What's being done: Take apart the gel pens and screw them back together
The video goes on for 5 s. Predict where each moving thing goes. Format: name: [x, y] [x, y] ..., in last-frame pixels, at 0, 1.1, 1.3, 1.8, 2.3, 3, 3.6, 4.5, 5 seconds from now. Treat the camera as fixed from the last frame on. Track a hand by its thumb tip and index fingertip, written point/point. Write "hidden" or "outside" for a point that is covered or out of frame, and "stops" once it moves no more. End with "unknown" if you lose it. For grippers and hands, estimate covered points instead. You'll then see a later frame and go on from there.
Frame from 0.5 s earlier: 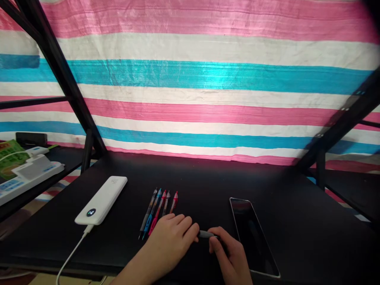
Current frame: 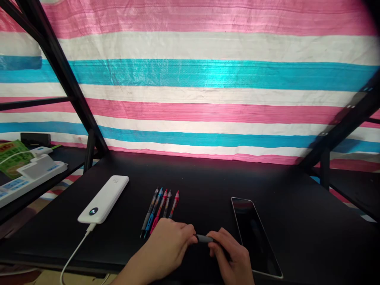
left hand: [193, 235]/[191, 244] [178, 227]/[181, 226] [177, 227]/[180, 225] [177, 229]/[181, 226] [177, 229]/[180, 226] [176, 229]/[180, 226] [174, 227]/[177, 225] [171, 226]/[173, 224] [177, 227]/[179, 228]
right hand: [210, 238]/[205, 240] [220, 231]/[215, 245] [219, 232]/[214, 239] [222, 231]/[218, 245] [220, 232]/[217, 244] [218, 233]/[214, 237] [228, 233]/[226, 235] [238, 235]/[235, 236] [215, 238]/[211, 240]

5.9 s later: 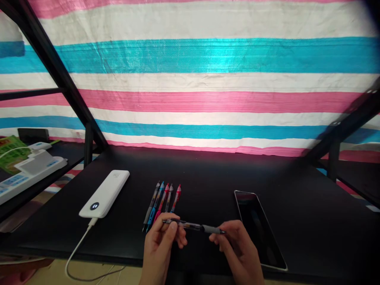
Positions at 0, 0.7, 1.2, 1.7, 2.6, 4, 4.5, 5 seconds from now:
gray gel pen: [194, 226] [193, 227] [192, 228] [193, 229] [196, 223] [187, 208] [184, 201] [179, 209]
left hand: [176, 220]/[179, 219] [175, 220]/[177, 219] [175, 220]/[177, 218] [175, 220]/[177, 219] [186, 213]/[187, 210] [187, 186]/[182, 173] [187, 180]/[182, 170] [185, 194]/[191, 183]
right hand: [219, 232]/[218, 230] [216, 235]/[216, 228] [215, 234]/[212, 245] [216, 236]/[215, 251] [220, 231]/[221, 254] [222, 227]/[215, 245] stops

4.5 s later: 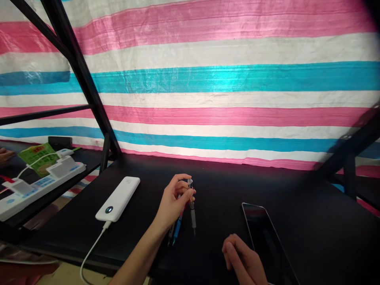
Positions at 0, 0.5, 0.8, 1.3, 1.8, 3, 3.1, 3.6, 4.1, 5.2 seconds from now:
red gel pen with blue grip: [180, 220] [180, 220] [180, 220] [179, 217] [207, 221] [213, 234] stops
gray gel pen: [192, 208] [186, 219] [185, 219] [186, 216] [213, 225] [217, 232] stops
gray gel pen: [162, 209] [162, 209] [163, 208] [164, 206] [192, 217] [196, 230] [195, 230] [191, 231] [187, 235] [178, 229]
blue gel pen: [168, 207] [168, 207] [168, 204] [169, 202] [196, 212] [199, 232] stops
pink gel pen: hidden hidden hidden [173, 201] [200, 209] [203, 234] stops
red gel pen with gray grip: [172, 228] [172, 228] [172, 228] [178, 201] [204, 209] [208, 234] stops
left hand: [195, 188]/[191, 179] [192, 203]/[199, 193] [185, 204]/[192, 192] [186, 247]/[192, 214] [216, 256]/[220, 227] [203, 272]/[208, 229] [204, 274]/[209, 230] [189, 250]/[197, 225] [181, 234]/[193, 221] [173, 224]/[186, 227]
right hand: [227, 240]/[223, 259] [226, 240]/[222, 259] [226, 240]/[223, 260] [225, 241]/[223, 261] [228, 242]/[225, 262] [220, 239]/[214, 221] [221, 239]/[214, 220] [223, 239]/[217, 222] [226, 238]/[220, 228] [229, 239]/[222, 234]

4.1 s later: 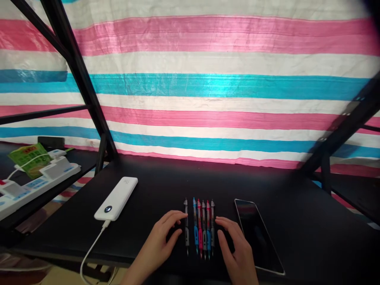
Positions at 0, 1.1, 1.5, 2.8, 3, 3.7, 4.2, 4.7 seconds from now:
gray gel pen: [186, 226] [177, 222] [193, 219] [199, 221] stops
left hand: [180, 229]/[190, 217] [171, 220]/[184, 223] [196, 219]/[203, 218] [183, 214]/[183, 215] stops
right hand: [221, 230]/[215, 223] [223, 231]/[217, 227] [211, 226]/[205, 230] [217, 223]/[212, 222] [217, 224]/[214, 223] [221, 220]/[218, 233] [220, 221]/[216, 229] [219, 223]/[217, 227]

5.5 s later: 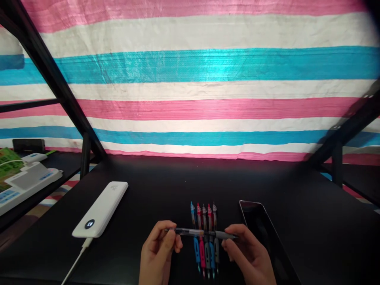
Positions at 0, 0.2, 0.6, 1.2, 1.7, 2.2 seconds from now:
right hand: [225, 235]/[224, 233] [239, 234]/[235, 233] [243, 235]/[240, 233] [242, 236]/[236, 235] [224, 238]/[221, 237] [224, 238]/[223, 230]

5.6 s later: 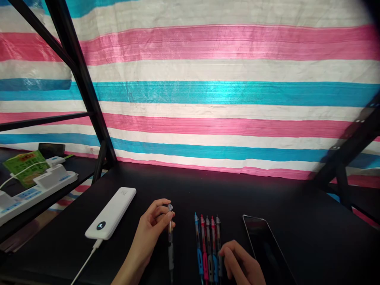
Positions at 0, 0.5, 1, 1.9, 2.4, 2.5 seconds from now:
gray gel pen: [170, 241] [164, 239] [152, 234] [148, 233] stops
left hand: [173, 211]/[170, 202] [169, 209]/[167, 202] [162, 211]/[162, 203] [191, 243]/[205, 248] [189, 238]/[200, 242] [193, 240]/[203, 242]

